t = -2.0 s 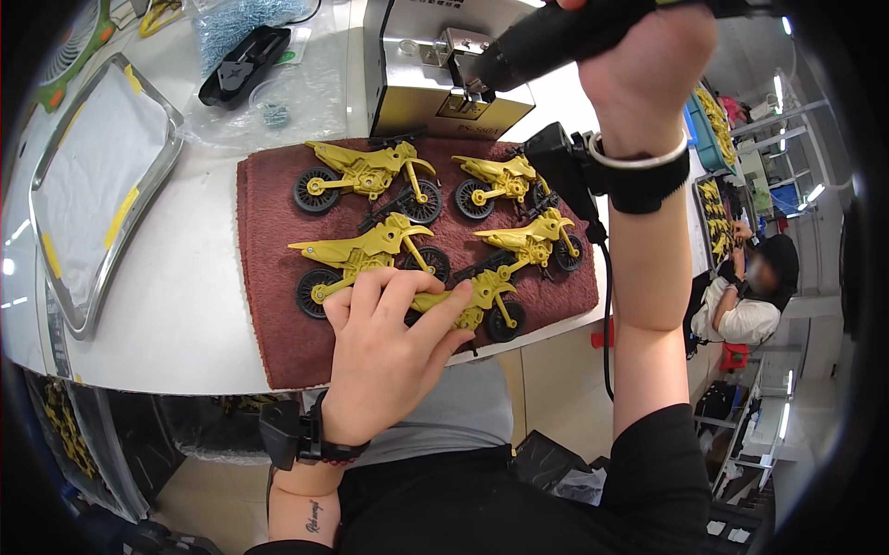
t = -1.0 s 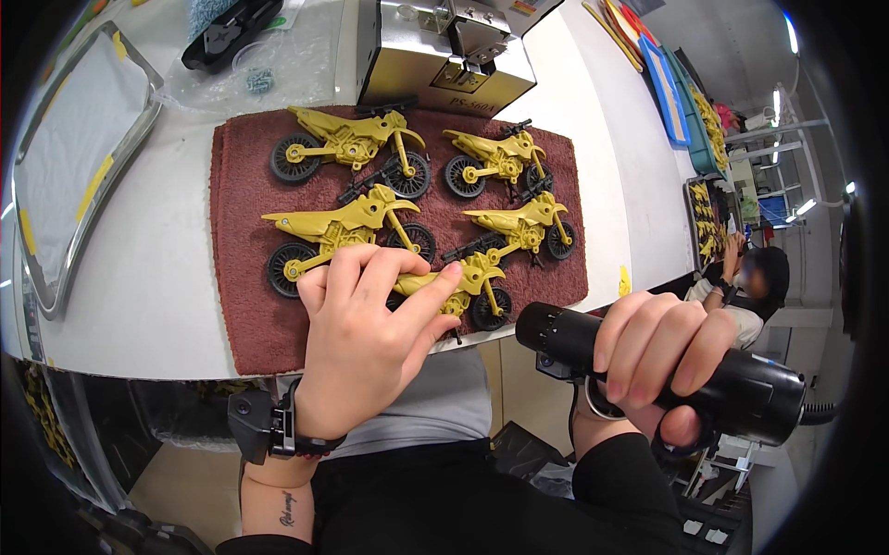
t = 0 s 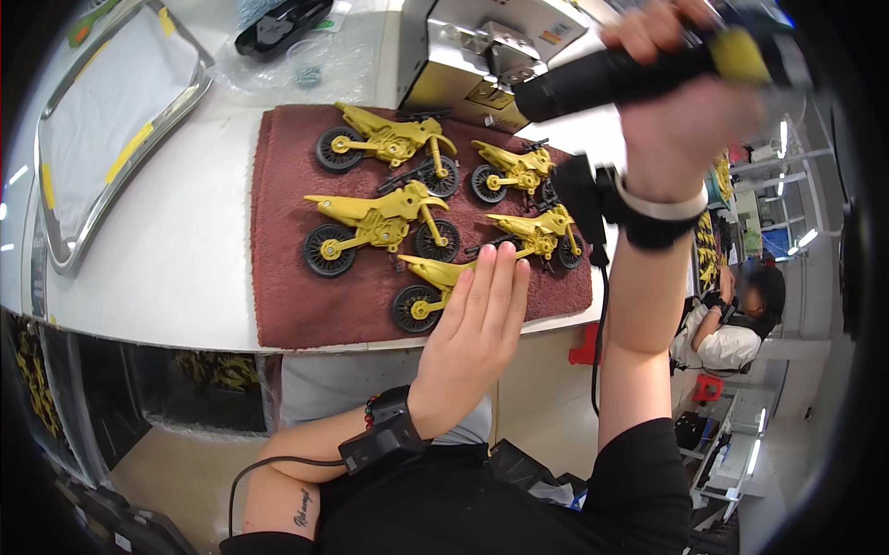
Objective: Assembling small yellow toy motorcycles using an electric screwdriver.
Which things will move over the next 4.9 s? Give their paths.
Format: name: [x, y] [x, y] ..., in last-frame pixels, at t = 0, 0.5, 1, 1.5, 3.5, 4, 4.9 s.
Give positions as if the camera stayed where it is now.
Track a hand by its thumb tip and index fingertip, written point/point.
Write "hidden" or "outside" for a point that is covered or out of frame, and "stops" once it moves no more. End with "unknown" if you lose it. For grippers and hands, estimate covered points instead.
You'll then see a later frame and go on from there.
black electric screwdriver: [646, 72] [616, 367] [594, 377] [689, 88] [720, 231] [671, 39] [716, 256]
left hand: [503, 318]/[522, 266] [520, 311]/[526, 265] [529, 310]/[529, 264] [512, 313]/[526, 269] [522, 316]/[536, 262] [523, 406]/[545, 376] [529, 256]/[528, 227]
right hand: [750, 48]/[700, 26] [659, 476]/[693, 398] [570, 468]/[609, 401] [813, 124]/[788, 92] [775, 246]/[775, 233] outside [709, 251]/[704, 232]

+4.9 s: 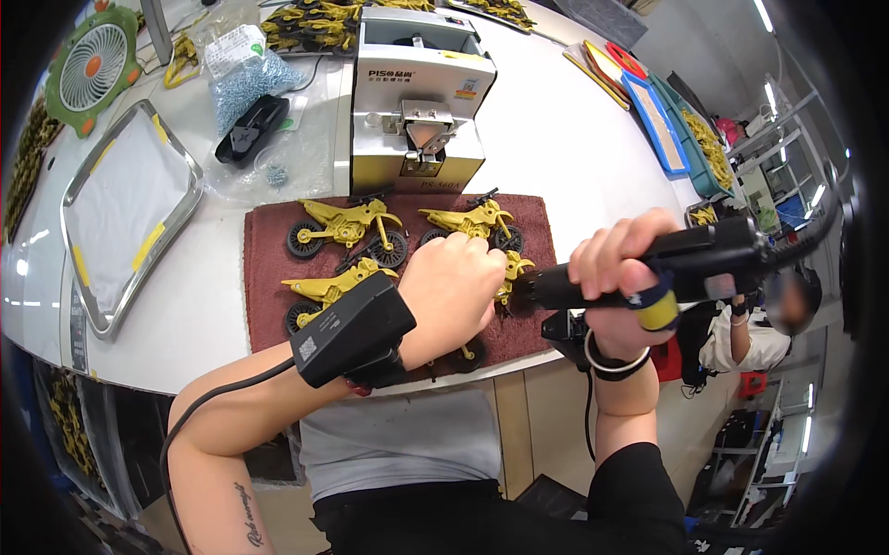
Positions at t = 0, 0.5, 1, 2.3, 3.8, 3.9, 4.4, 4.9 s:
black electric screwdriver: [646, 271] [623, 253] [524, 43] [658, 380] [659, 385] [659, 384] [661, 330] [640, 220]
left hand: [487, 302]/[480, 276] [485, 303]/[474, 283] [488, 301]/[478, 284] [476, 295]/[475, 267] [509, 356]/[519, 351] [512, 355]/[520, 349] [510, 321]/[511, 281] [482, 298]/[484, 272]
right hand: [631, 269]/[633, 248] [590, 268]/[612, 239] outside [688, 393]/[697, 367] [720, 405]/[727, 379] [720, 404]/[726, 379] [725, 349]/[728, 315] [637, 203]/[623, 170]

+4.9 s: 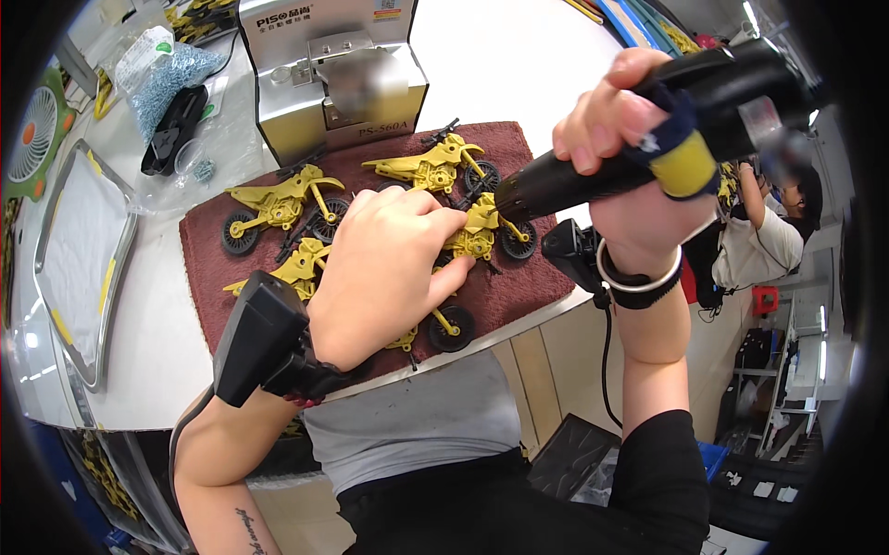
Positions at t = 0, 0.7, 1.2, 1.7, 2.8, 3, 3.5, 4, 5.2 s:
black electric screwdriver: [653, 132] [628, 53] outside [687, 162] [742, 158] [667, 22] outside [613, 230] outside
left hand: [459, 257]/[456, 225] [464, 263]/[460, 229] [467, 258]/[463, 227] [464, 258]/[461, 227] [467, 262]/[466, 222] [552, 297]/[553, 234] [523, 279]/[523, 230] stops

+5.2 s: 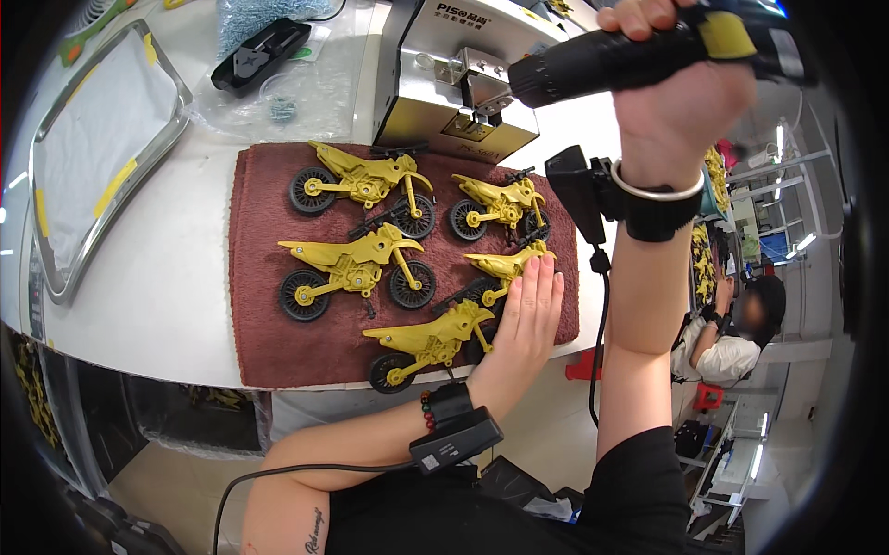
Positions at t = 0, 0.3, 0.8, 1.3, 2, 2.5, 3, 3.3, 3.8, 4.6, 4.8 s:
black electric screwdriver: [646, 53] [644, 81] [647, 232] [658, 234] [646, 52] [700, 176] [669, 177] [695, 155] [581, 44] [660, 139] [659, 135]
right hand: [715, 16]/outside [718, 43]/[667, 26] [667, 224]/[665, 218] [633, 230]/[636, 192] [714, 12]/outside [716, 151]/[697, 147] [636, 152]/[635, 150] [693, 136]/[676, 124] outside [646, 110]/[636, 108] [621, 110]/[622, 103]

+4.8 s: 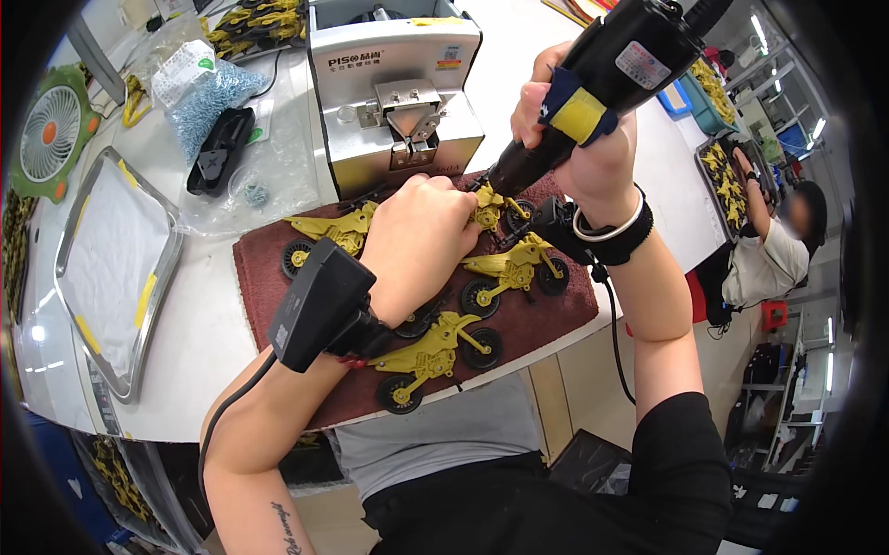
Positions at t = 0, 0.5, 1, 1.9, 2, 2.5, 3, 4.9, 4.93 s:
black electric screwdriver: [594, 94] [542, 33] [523, 42] [449, 44] [483, 49] [646, 135] [635, 135] [563, 145] [564, 152]
left hand: [468, 231]/[464, 206] [468, 228]/[460, 207] [470, 229]/[463, 213] [466, 227]/[458, 209] [464, 228]/[455, 209] [468, 231]/[462, 207] [469, 229]/[474, 196] [549, 293]/[539, 260] [549, 289]/[540, 258]
right hand: [540, 86]/[544, 76] outside outside outside outside [649, 106]/[638, 107] [611, 132]/[605, 112] [498, 194]/[517, 146] [500, 195]/[521, 146]

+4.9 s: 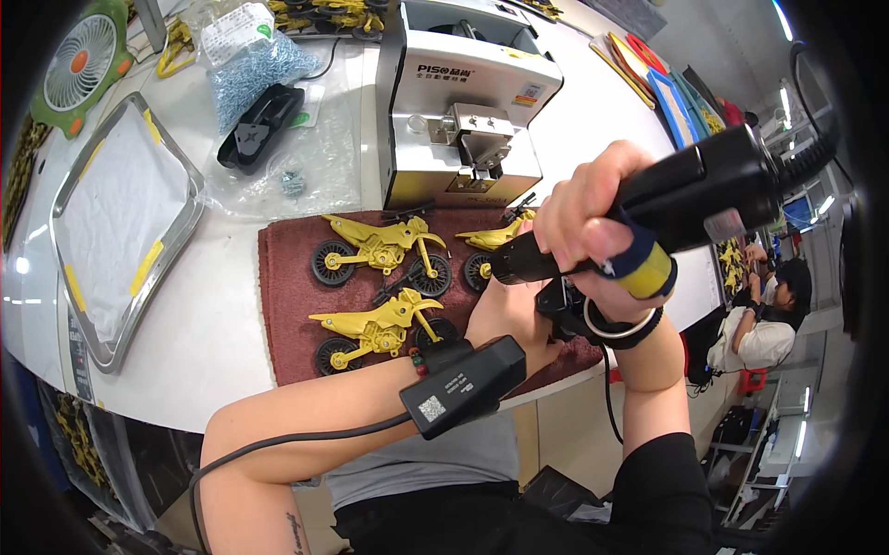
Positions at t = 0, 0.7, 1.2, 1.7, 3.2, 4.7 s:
black electric screwdriver: [632, 211] [618, 228] [588, 228] [629, 81] [613, 131] [630, 334]
yellow toy motorcycle: [547, 305] [547, 305] [547, 305] [547, 305] [547, 305] [153, 194]
yellow toy motorcycle: [497, 239] [497, 239] [497, 239] [497, 239] [497, 239] [179, 152]
left hand: [562, 327]/[559, 297] [557, 333]/[556, 291] [559, 310]/[546, 241] [557, 331]/[549, 245] [561, 335]/[553, 269] [187, 223]/[162, 155]
right hand: [568, 239]/[592, 196] [638, 322]/[630, 268] [607, 312]/[610, 248] [714, 44]/[677, 27] [527, 130]/[534, 97] [670, 321]/[664, 309]

